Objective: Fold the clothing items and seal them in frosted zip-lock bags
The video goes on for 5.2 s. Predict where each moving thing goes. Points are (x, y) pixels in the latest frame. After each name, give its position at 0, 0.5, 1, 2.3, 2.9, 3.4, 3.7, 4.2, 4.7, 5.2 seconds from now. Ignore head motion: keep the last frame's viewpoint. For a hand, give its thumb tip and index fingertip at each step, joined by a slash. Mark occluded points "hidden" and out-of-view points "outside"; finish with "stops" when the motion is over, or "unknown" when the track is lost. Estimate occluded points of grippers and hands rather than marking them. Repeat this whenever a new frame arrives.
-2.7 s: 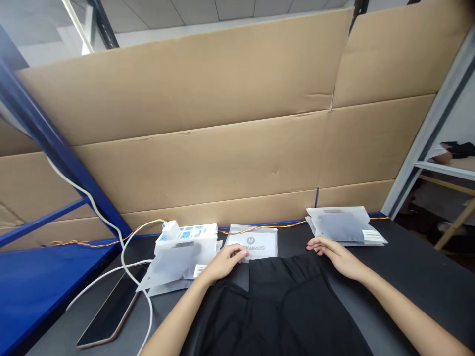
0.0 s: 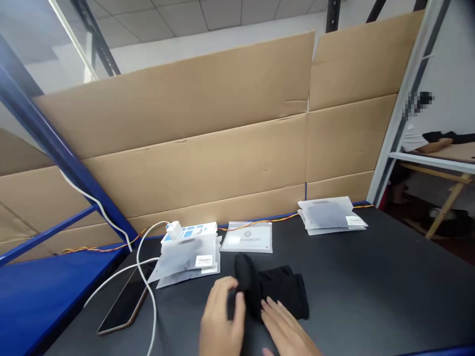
black garment: (269, 289) (289, 291) (341, 285) (280, 251) (282, 252) (283, 267) (295, 291) (298, 295) (288, 270) hidden
frosted zip-lock bag with ROCKBROS logo: (247, 237) (247, 237) (259, 246) (265, 290) (268, 294) (261, 299) (263, 304) (269, 307) (265, 295) (264, 286)
left hand: (244, 296)/(247, 288) (267, 263)/(272, 257) (252, 236)/(259, 229) (265, 259)/(263, 261) (266, 264)/(262, 267) (274, 269)/(269, 270) (275, 274)/(273, 271) (270, 283)/(266, 283) (259, 252)/(254, 255) (253, 246)/(250, 251)
right hand: (271, 343)/(264, 319) (307, 322)/(303, 302) (358, 288)/(351, 277) (284, 256)/(278, 241) (288, 259)/(280, 239) (284, 278)/(271, 262) (295, 298)/(280, 287) (300, 308)/(286, 303) (277, 260)/(276, 268) (279, 256)/(281, 271)

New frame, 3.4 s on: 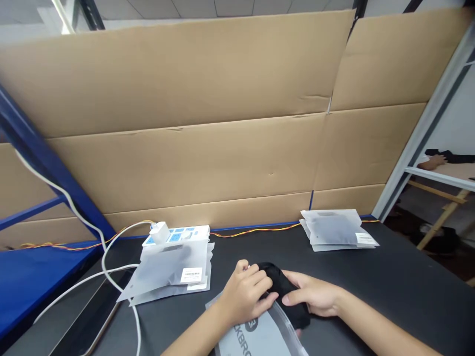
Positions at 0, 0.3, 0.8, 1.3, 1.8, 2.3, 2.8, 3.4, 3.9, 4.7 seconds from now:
black garment: (286, 292) (300, 325) (305, 333) (292, 297) hidden hidden hidden hidden hidden hidden
frosted zip-lock bag with ROCKBROS logo: (258, 334) (262, 344) (270, 350) (264, 330) (264, 319) (288, 319) (282, 326) (283, 330) (294, 293) (332, 215)
left hand: (275, 293)/(268, 294) (277, 302)/(275, 297) (271, 315)/(265, 313) (258, 270)/(252, 273) (251, 261)/(246, 266) (256, 281)/(258, 283) (270, 301)/(278, 285) (275, 278)/(270, 286) (263, 278)/(254, 283) (258, 263)/(256, 268)
right hand: (288, 309)/(271, 283) (301, 336)/(280, 317) (310, 355)/(288, 341) (280, 284)/(276, 292) (284, 281)/(284, 297) (293, 268)/(290, 260) (289, 280)/(288, 272) (274, 285)/(276, 274) (302, 243)/(308, 241) (345, 233)/(330, 211)

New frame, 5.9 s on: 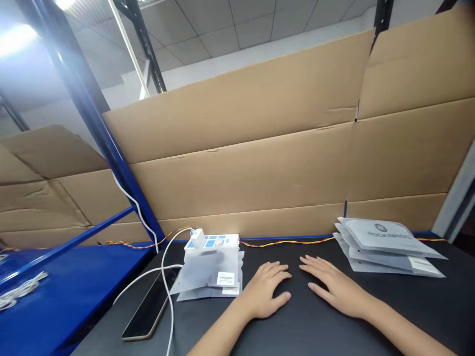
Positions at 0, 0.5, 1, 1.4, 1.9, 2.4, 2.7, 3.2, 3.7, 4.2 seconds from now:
frosted zip-lock bag with white label: (208, 269) (208, 269) (207, 267) (245, 309) (289, 332) (290, 340) (272, 306) (295, 328) (295, 332) (315, 332)
navy blue garment: hidden hidden hidden hidden hidden hidden hidden hidden (304, 310) (315, 285)
left hand: (289, 298)/(294, 278) (288, 297)/(294, 279) (195, 246)/(190, 246) (247, 258)/(248, 252) (283, 275)/(282, 264) (287, 281)/(287, 268) (254, 247)/(250, 241) (269, 257)/(269, 246) (277, 263)/(277, 253) (292, 287)/(284, 255)
right hand: (310, 285)/(299, 268) (311, 285)/(300, 267) (312, 285)/(301, 267) (309, 278)/(302, 275) (297, 287)/(305, 300) (294, 292)/(306, 306) (303, 304)/(320, 314) (305, 299)/(302, 298) (303, 326)/(292, 301) (313, 284)/(307, 280)

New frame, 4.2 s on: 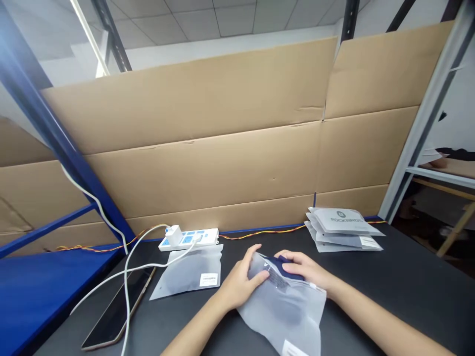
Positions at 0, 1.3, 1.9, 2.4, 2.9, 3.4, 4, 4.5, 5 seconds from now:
frosted zip-lock bag with white label: (284, 309) (208, 260) stops
navy blue garment: (286, 269) (293, 312) (288, 313) (294, 319) (299, 335) (286, 321) stops
left hand: (266, 273)/(260, 245) (254, 320)/(260, 291) (221, 317)/(220, 300) (245, 339)/(249, 342) (265, 334)/(271, 329) (252, 256)/(253, 261) (246, 254)/(246, 261) (246, 257)/(247, 262) (254, 266)/(254, 270)
right hand: (283, 268)/(279, 265) (318, 302)/(317, 283) (349, 303)/(348, 296) (373, 341)/(376, 345) unknown

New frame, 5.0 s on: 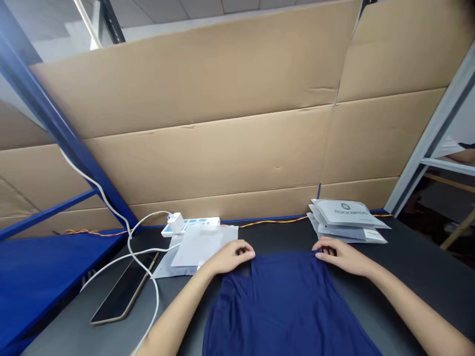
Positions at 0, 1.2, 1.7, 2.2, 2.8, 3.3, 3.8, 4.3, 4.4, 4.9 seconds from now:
frosted zip-lock bag with white label: (203, 246) (203, 246) (203, 246) (203, 246) (203, 246) (203, 246) (212, 245) (221, 261) (243, 285) (264, 295)
navy blue garment: (286, 305) (286, 314) (279, 307) (282, 298) (284, 294) (294, 293) (327, 307) (327, 279) (316, 268) (300, 247)
right hand: (315, 252)/(315, 255) (364, 316)/(350, 301) (343, 291)/(339, 271) outside/(240, 336) (271, 349)/(265, 319) (307, 334)/(299, 310) (334, 301)/(332, 273) (327, 266)/(319, 255) (316, 255)/(312, 251) (305, 241)/(300, 243)

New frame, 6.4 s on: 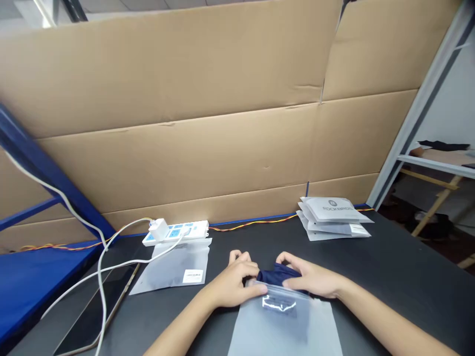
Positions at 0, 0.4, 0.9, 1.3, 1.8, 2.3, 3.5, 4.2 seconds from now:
frosted zip-lock bag with white label: (284, 324) (288, 329) (279, 322) (287, 328) (284, 310) (284, 316) (274, 277) (328, 207)
left hand: (269, 291)/(254, 291) (270, 293)/(268, 289) (266, 287)/(265, 287) (265, 312)/(247, 315) (256, 270)/(257, 281) (247, 300)/(246, 303) (250, 256)/(246, 262) (257, 266)/(256, 273)
right hand: (287, 288)/(279, 275) (286, 295)/(293, 299) (282, 279)/(287, 300) (290, 314)/(281, 307) (281, 270)/(281, 272) (291, 275)/(288, 271) (289, 265)/(284, 239) (352, 214)/(332, 196)

